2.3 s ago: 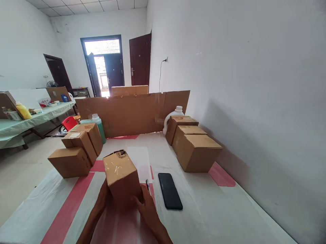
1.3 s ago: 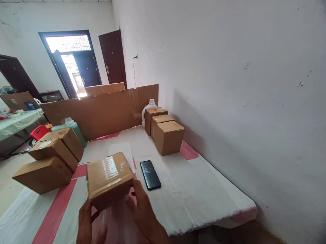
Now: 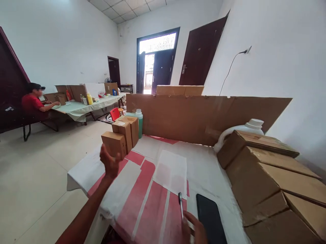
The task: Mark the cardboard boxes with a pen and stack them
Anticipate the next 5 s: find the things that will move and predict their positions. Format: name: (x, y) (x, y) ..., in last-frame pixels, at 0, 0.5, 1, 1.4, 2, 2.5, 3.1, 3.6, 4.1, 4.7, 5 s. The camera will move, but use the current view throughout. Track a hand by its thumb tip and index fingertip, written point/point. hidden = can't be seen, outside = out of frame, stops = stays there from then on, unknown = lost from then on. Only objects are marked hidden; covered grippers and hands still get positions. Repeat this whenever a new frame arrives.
flat cardboard box with black print: (115, 145) (120, 147) (132, 163) (145, 172) (153, 161) (150, 160) (153, 202) (161, 209) (167, 217) (166, 219) (156, 210)
pen with black grip: (181, 205) (181, 205) (181, 205) (181, 205) (181, 205) (181, 207) (180, 209) (213, 213) (200, 216) (200, 201) (227, 212)
left hand: (119, 153)/(105, 147) (114, 156)/(112, 153) unknown

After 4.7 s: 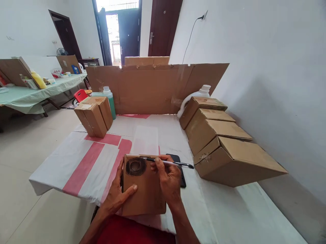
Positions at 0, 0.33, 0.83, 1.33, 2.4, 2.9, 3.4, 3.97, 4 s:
flat cardboard box with black print: (143, 186) (134, 182) (136, 174) (139, 178) hidden hidden hidden (135, 177) (135, 177)
pen with black grip: (168, 163) (187, 163) hidden hidden hidden hidden hidden (153, 164) (153, 164)
black smartphone: (176, 167) (176, 167) (176, 167) (173, 167) (126, 181) (129, 177) (149, 170) (169, 164) (169, 164)
left hand: (136, 183)/(122, 158) (125, 176)/(114, 156) (128, 169)/(117, 152) (130, 174)/(119, 155) unknown
right hand: (155, 158)/(153, 161) (174, 156)/(168, 163) (157, 169)/(159, 172) (168, 170)/(174, 171) (137, 169)/(116, 184) (139, 166)/(117, 177) (156, 161)/(139, 165) (178, 157)/(160, 161) (176, 157)/(161, 162)

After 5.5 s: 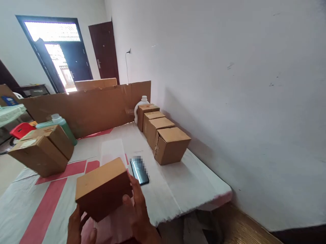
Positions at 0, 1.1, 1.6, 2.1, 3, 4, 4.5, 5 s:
flat cardboard box with black print: (103, 189) (156, 158) stops
long narrow cardboard box with white label: (39, 157) (39, 157) (48, 156) (84, 162) (79, 177) (75, 177) (74, 198) (92, 215)
left hand: (92, 221)/(79, 200) (89, 167)/(75, 161) (48, 163)/(47, 162) (98, 201)/(80, 189) (71, 200)/(58, 200) (35, 196)/(43, 188) (26, 187)/(47, 177) (74, 184)/(74, 167)
right hand: (125, 197)/(129, 175) (135, 186)/(138, 172) (70, 170)/(74, 163) (96, 171)/(92, 167) (95, 187)/(91, 192) (103, 169)/(107, 156) (107, 184)/(101, 196) (119, 210)/outside

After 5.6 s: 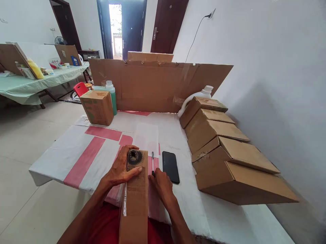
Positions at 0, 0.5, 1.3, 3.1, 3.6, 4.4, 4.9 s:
long narrow cardboard box with white label: (135, 197) (136, 199) (132, 196) hidden hidden (132, 190) (129, 185)
pen with black grip: (153, 165) (178, 164) (149, 156) (148, 166) stops
black smartphone: (171, 167) (171, 167) (171, 167) (125, 192) (133, 187) (162, 158) (162, 163)
right hand: (152, 176)/(153, 177) (157, 160)/(156, 159) (151, 164)/(152, 167) (137, 179)/(112, 194) (144, 174)/(122, 179) (169, 150)/(158, 157) (168, 160)/(168, 165)

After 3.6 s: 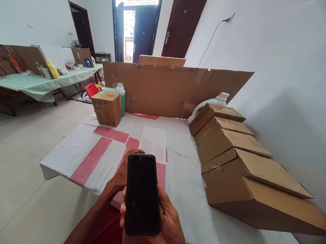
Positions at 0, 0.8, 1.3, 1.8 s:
long narrow cardboard box with white label: hidden (137, 196) (133, 190) (128, 185)
black smartphone: (142, 195) (171, 165) (170, 170) (170, 170)
right hand: (153, 181)/(130, 183) (179, 158)/(166, 163) (176, 167)/(176, 173) (130, 228)/(138, 183)

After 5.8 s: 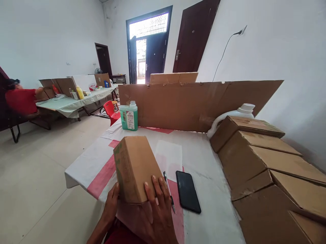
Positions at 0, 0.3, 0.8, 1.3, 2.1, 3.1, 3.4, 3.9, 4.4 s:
cardboard box with green print: (138, 169) (146, 176) (160, 177) (152, 170) (146, 197) (141, 226) (140, 235) (134, 214) (155, 218)
pen with black grip: (170, 192) (170, 192) (170, 192) (170, 192) hidden (214, 194) (219, 223) (180, 201) (172, 170)
left hand: (121, 183)/(123, 181) (126, 194)/(128, 182) (144, 213)/(127, 170) (125, 171)/(125, 155) (124, 174)/(124, 162) (141, 198)/(137, 174) (145, 205)/(140, 174) (145, 209)/(140, 173) (139, 200)/(133, 172)
right hand: (143, 205)/(145, 184) (159, 200)/(167, 180) (184, 185)/(180, 170) (176, 173)/(170, 161) (169, 175)/(160, 175) (193, 197)/(198, 204) (171, 203)/(170, 199) (149, 196)/(145, 197) (169, 185)/(172, 189)

